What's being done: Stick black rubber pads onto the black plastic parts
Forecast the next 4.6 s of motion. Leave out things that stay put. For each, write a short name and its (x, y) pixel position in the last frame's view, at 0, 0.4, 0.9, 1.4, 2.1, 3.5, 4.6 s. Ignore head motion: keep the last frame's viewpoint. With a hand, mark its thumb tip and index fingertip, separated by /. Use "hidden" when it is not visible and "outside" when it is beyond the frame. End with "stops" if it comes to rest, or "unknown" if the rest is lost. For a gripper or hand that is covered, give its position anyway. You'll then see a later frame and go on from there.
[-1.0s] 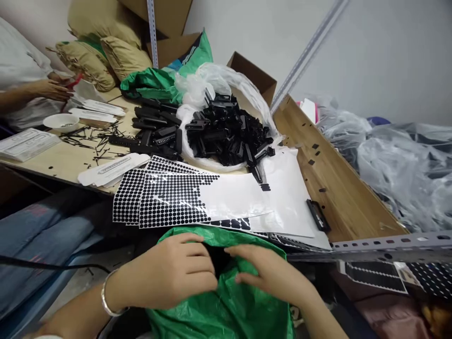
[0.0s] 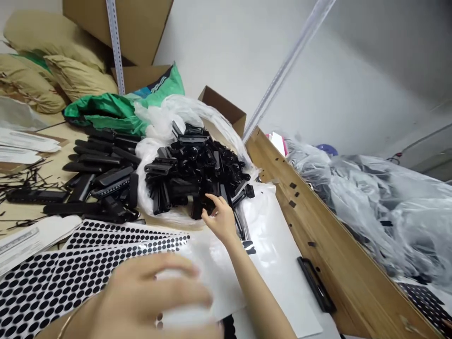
black plastic part: (201, 203) (201, 214) (169, 228) (168, 217) (181, 234) (174, 298) (157, 332)
right hand: (205, 209)/(205, 197) (210, 210)/(209, 202) (169, 257)/(165, 253) (178, 246)/(176, 251) (186, 235)/(186, 236) (249, 258)/(245, 252) (172, 300)/(173, 303)

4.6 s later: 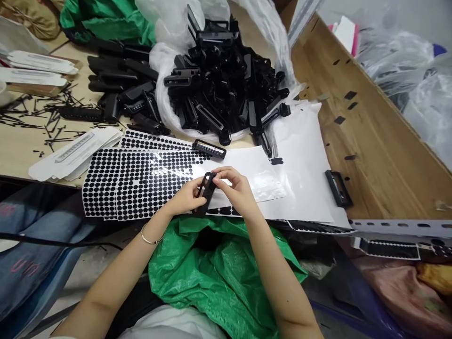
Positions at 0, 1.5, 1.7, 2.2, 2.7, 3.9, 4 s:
black plastic part: (204, 193) (206, 196) (205, 196) (207, 196) (209, 197) (206, 255) (206, 255)
black plastic part: (209, 149) (209, 149) (209, 149) (209, 149) (209, 149) (217, 157) (219, 155)
left hand: (207, 201)/(217, 182) (207, 202)/(216, 186) (208, 202)/(216, 186) (209, 204)/(217, 185) (210, 207)/(218, 192) (209, 154)/(214, 156) (209, 151)/(213, 151)
right hand: (213, 177)/(214, 182) (213, 179)/(214, 183) (213, 180)/(214, 183) (213, 186)/(212, 181) (221, 180)/(214, 166) (220, 247)/(210, 223) (227, 223)/(217, 209)

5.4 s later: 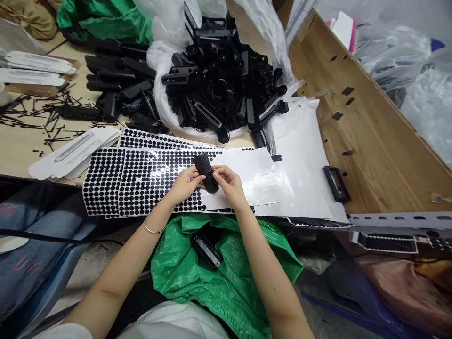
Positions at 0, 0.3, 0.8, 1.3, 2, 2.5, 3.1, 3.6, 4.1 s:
black rubber pads: (277, 158) (277, 158) (277, 158) (277, 158) (277, 158) (279, 162) (223, 179) (213, 188) (209, 186)
right hand: (213, 172)/(213, 176) (212, 172)/(212, 176) (212, 172)/(212, 177) (211, 172)/(212, 177) (238, 164)/(242, 154) (278, 167)/(270, 161) (226, 173)/(226, 178) (214, 184)/(217, 184) (207, 184)/(211, 184)

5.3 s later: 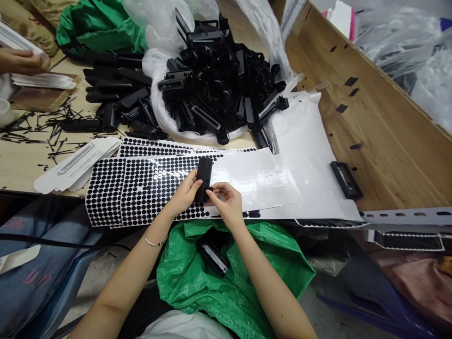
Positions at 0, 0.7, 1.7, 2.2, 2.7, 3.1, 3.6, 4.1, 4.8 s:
black plastic part: (203, 180) (189, 176) (225, 261) hidden hidden hidden hidden hidden hidden
black plastic part: (210, 122) (210, 122) (210, 122) (210, 122) (211, 124) (191, 181) stops
black rubber pads: (209, 190) (227, 194) (235, 185) hidden hidden hidden hidden hidden hidden
left hand: (204, 177)/(208, 175) (193, 184)/(194, 172) (220, 276)/(239, 254) unknown
right hand: (206, 190)/(211, 189) (225, 194)/(227, 197) (242, 191)/(240, 185) (225, 179)/(246, 150) (229, 147)/(221, 129) (204, 173)/(221, 143) (206, 171)/(211, 147) (209, 168)/(197, 155) (199, 178)/(209, 167)

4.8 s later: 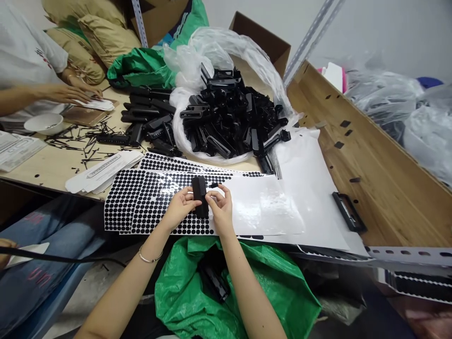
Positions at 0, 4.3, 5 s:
black plastic part: (200, 197) (208, 187) (196, 188)
right hand: (206, 194)/(217, 185) (205, 196)/(220, 181) (213, 196)/(210, 195)

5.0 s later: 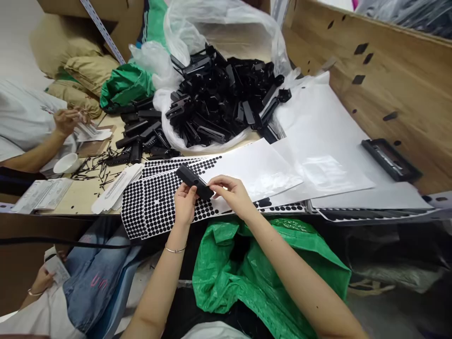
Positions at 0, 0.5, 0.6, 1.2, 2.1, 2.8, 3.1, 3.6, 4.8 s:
right hand: (210, 185)/(208, 185) (208, 188)/(215, 166) (207, 189)/(214, 168) (209, 188)/(218, 176) (209, 190)/(215, 185) (209, 193)/(212, 189) (210, 192)/(218, 187) (210, 192)/(217, 188) (210, 192)/(220, 185)

